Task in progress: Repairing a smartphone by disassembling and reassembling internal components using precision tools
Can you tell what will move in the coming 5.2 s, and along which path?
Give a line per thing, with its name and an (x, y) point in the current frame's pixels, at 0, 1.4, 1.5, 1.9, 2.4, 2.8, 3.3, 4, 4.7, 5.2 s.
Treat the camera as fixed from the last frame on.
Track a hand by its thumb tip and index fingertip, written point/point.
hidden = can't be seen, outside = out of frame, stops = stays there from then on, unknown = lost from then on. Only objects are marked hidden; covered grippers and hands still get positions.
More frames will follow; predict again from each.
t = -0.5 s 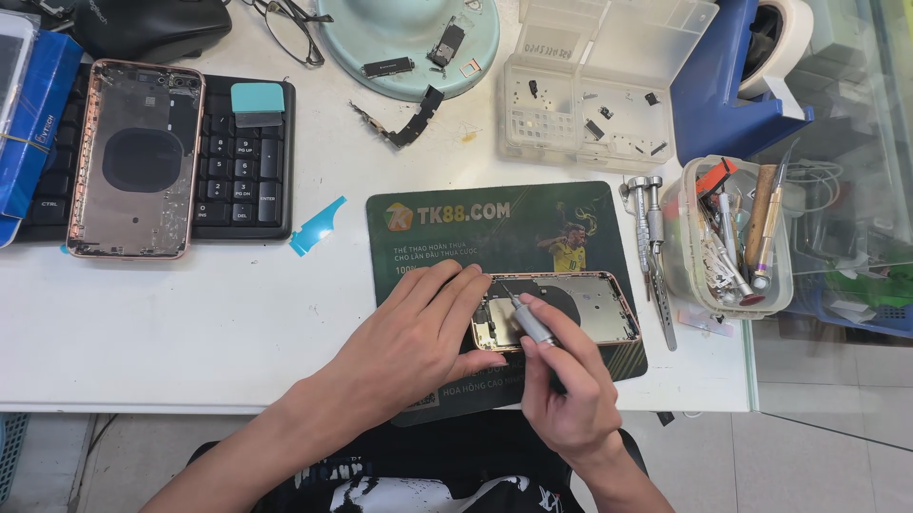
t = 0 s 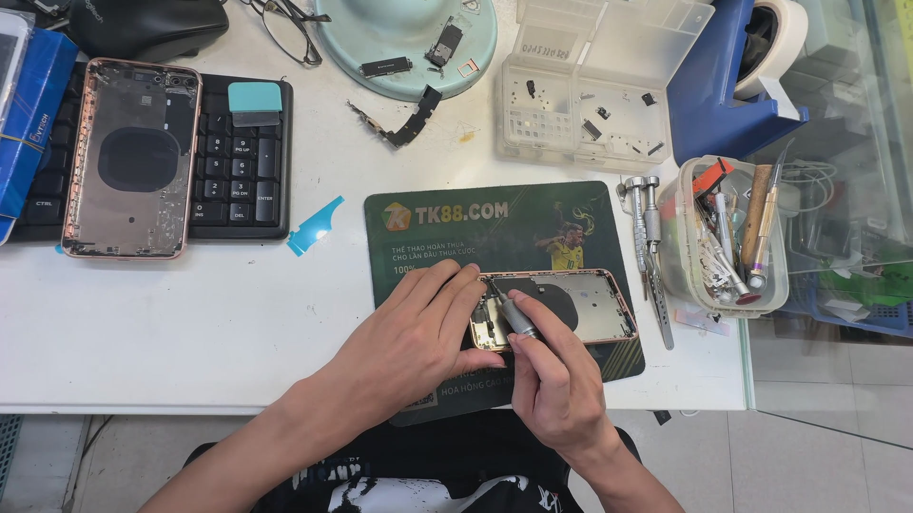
silver precision screwdriver: (515, 316) (502, 323) (503, 324) (504, 329) (505, 330) (506, 331) (508, 335) (503, 325) stops
left hand: (502, 365)/(477, 280) (500, 363)/(476, 282) (501, 364)/(474, 283) (499, 363)/(476, 283) (498, 358)/(476, 284) (496, 362)/(474, 280) (485, 356)/(475, 284) stops
right hand: (519, 344)/(520, 335) (506, 350)/(505, 333) (500, 355)/(505, 332) (508, 353)/(514, 324) (501, 341)/(496, 338) (509, 329)/(502, 327) (503, 334)/(491, 332) (508, 331)/(498, 329) (493, 339)/(499, 325) (489, 346)/(502, 323)

